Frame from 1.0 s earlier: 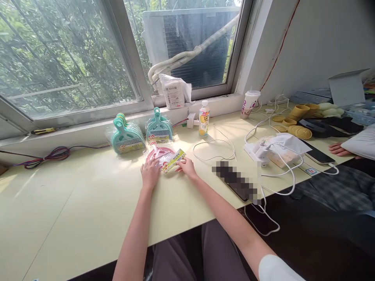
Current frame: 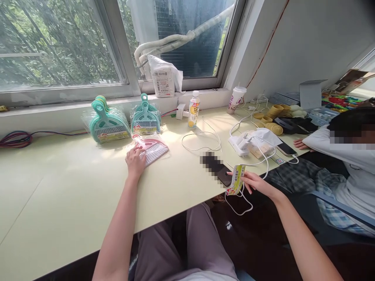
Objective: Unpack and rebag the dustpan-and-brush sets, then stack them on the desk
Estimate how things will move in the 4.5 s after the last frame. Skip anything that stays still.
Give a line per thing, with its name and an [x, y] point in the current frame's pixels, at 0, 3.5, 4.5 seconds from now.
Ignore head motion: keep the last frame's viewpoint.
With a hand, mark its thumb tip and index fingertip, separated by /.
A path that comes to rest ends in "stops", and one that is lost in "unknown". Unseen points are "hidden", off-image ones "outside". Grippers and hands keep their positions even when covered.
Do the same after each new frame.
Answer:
pink dustpan-and-brush set in clear bag: [151, 149] [148, 155] [146, 163]
yellow-green label card: [236, 180] [239, 171] [163, 179]
left hand: [144, 155]/[146, 150] [112, 130]/[104, 123] [143, 169]/[144, 161]
right hand: [240, 177]/[231, 174] [240, 169]/[231, 167] [164, 175]/[167, 176]

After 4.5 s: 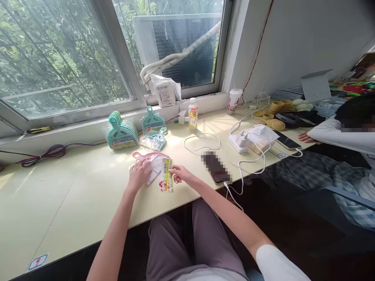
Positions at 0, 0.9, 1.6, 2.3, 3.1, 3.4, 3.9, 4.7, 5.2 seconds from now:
pink dustpan-and-brush set in clear bag: [154, 165] [152, 158] [153, 161] [155, 161] [155, 156] [159, 148] [158, 148] [157, 150] [150, 153]
yellow-green label card: [166, 175] [159, 161] [156, 168] [160, 165] [159, 162] [161, 154] [161, 154] [160, 156] [151, 156]
left hand: [151, 169]/[151, 162] [151, 162]/[152, 163] [147, 162]/[149, 159] [158, 162]/[159, 162] [154, 164]/[149, 161] [152, 156]/[148, 150] [155, 155]/[149, 146] [153, 158]/[151, 151] [144, 159]/[146, 153]
right hand: [167, 171]/[170, 173] [163, 157]/[162, 158] [157, 163]/[157, 161] [162, 158]/[161, 155] [162, 161]/[164, 154] [163, 154]/[172, 143] [163, 153]/[173, 143] [164, 153]/[175, 145] [168, 151]/[164, 147]

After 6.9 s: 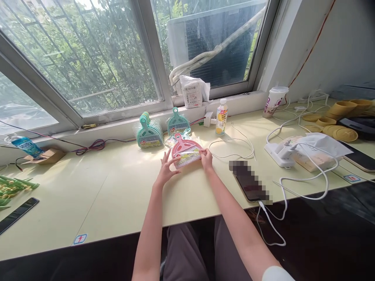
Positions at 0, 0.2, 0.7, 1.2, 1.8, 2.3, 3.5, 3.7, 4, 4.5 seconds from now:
pink dustpan-and-brush set in clear bag: [186, 151] [187, 152] [188, 151] [181, 154] [183, 151] [182, 151] [177, 157] [175, 159] [157, 151] [146, 137]
yellow-green label card: [187, 157] [188, 156] [189, 155] [182, 157] hidden hidden [178, 163] [175, 165] [158, 157] [147, 143]
left hand: [182, 171]/[180, 159] [183, 170]/[181, 162] [180, 164]/[182, 164] [182, 164]/[174, 155] [179, 159]/[182, 157] [176, 159]/[176, 163] [171, 167]/[170, 158] [167, 169]/[164, 160] [151, 161]/[148, 157] [143, 150]/[142, 148]
right hand: [200, 150]/[202, 153] [200, 150]/[201, 153] [199, 149]/[199, 152] [191, 156]/[192, 155] [196, 151]/[194, 150] [194, 152]/[193, 151] [190, 159]/[193, 149] [187, 164]/[186, 158] [173, 155]/[170, 150] unknown

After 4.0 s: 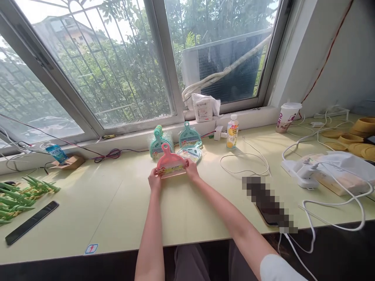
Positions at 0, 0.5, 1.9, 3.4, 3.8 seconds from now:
pink dustpan-and-brush set in clear bag: [170, 163] [159, 148] [163, 149] [159, 147] [160, 146]
yellow-green label card: [171, 169] [160, 155] [164, 155] [165, 152] [164, 151]
teal dustpan: [190, 154] [190, 154] [193, 182] [189, 180] [190, 179]
teal brush with blue bristles: [190, 155] [190, 155] [195, 181] [191, 178] [192, 178]
clear plastic bag: [190, 155] [190, 155] [193, 182] [189, 180] [189, 179]
yellow-green label card: hidden [187, 157] [196, 189] [194, 187] [193, 186]
left hand: [163, 172]/[160, 168] [155, 160]/[154, 159] [157, 164]/[155, 160] [166, 152]/[162, 145] [164, 153]/[161, 144]

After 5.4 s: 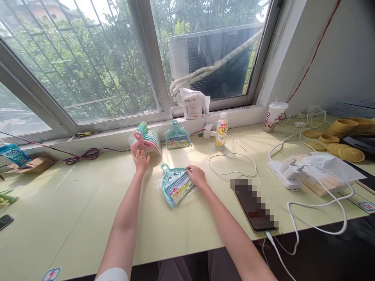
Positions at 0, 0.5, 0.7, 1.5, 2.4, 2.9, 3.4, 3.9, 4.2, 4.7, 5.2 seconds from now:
teal dustpan: [176, 184] [175, 184] [176, 185] [175, 181] [170, 163] [175, 163] [184, 159] [183, 159] [180, 161] [176, 170] [176, 170]
teal brush with blue bristles: [176, 183] [176, 184] [177, 184] [176, 181] [171, 163] [177, 163] [186, 158] [184, 159] [182, 161] [177, 171] [177, 174]
clear plastic bag: [174, 186] [174, 186] [175, 186] [172, 182] [168, 167] [164, 167] [144, 160] [138, 170] [128, 179] stops
yellow-green label card: [182, 190] [181, 190] [182, 191] [182, 188] [178, 170] [183, 170] [191, 165] [191, 166] [188, 169] [215, 159] [234, 166]
left hand: [150, 155]/[145, 149] [148, 153]/[144, 144] [148, 151]/[144, 143] [157, 160]/[158, 157] [164, 169]/[161, 164] [161, 167]/[167, 167] [138, 169]/[138, 169] [145, 173]/[143, 169] [152, 167]/[143, 162] [164, 167]/[167, 166] [172, 173]/[170, 164]
right hand: [187, 170]/[186, 170] [187, 170]/[185, 170] [187, 170]/[185, 170] [187, 166]/[185, 165] [183, 167]/[184, 170] [184, 165]/[186, 164] [193, 160]/[195, 161] [192, 161]/[194, 162] [189, 163]/[191, 163] [218, 157]/[204, 163] [180, 171]/[180, 167]

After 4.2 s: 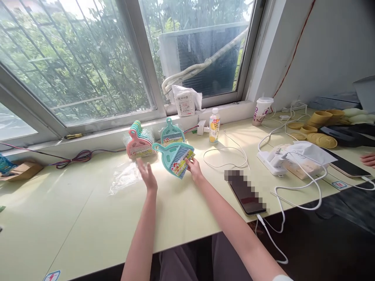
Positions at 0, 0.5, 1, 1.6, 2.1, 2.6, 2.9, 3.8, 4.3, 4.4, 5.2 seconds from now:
teal dustpan: [175, 157] [171, 165] [172, 165] [176, 174] [165, 163] [165, 174] [166, 175] [186, 177] [185, 177] [186, 177] [173, 167]
teal brush with blue bristles: [178, 156] [173, 166] [173, 169] [178, 175] [191, 168] [202, 170] [202, 171] [186, 180] [185, 180] [186, 180] [173, 168]
yellow-green label card: [183, 163] [209, 153] [226, 158] stops
left hand: [148, 164]/[139, 159] [160, 164]/[163, 162] [169, 168]/[165, 160] [168, 165]/[171, 160] [151, 165]/[151, 159] [152, 170]/[154, 168] [153, 169]/[153, 168] [168, 171]/[171, 165] [169, 175]/[175, 172] [169, 176]/[175, 173] [163, 166]/[166, 166]
right hand: [184, 158]/[186, 158] [212, 151]/[198, 157] [176, 166]/[176, 162] [178, 163]/[181, 164] [187, 155]/[187, 161] [195, 163]/[198, 161] [194, 164]/[197, 162] [178, 172]/[180, 171] [175, 174]/[178, 173] [176, 175]/[178, 173] [198, 156]/[199, 150]

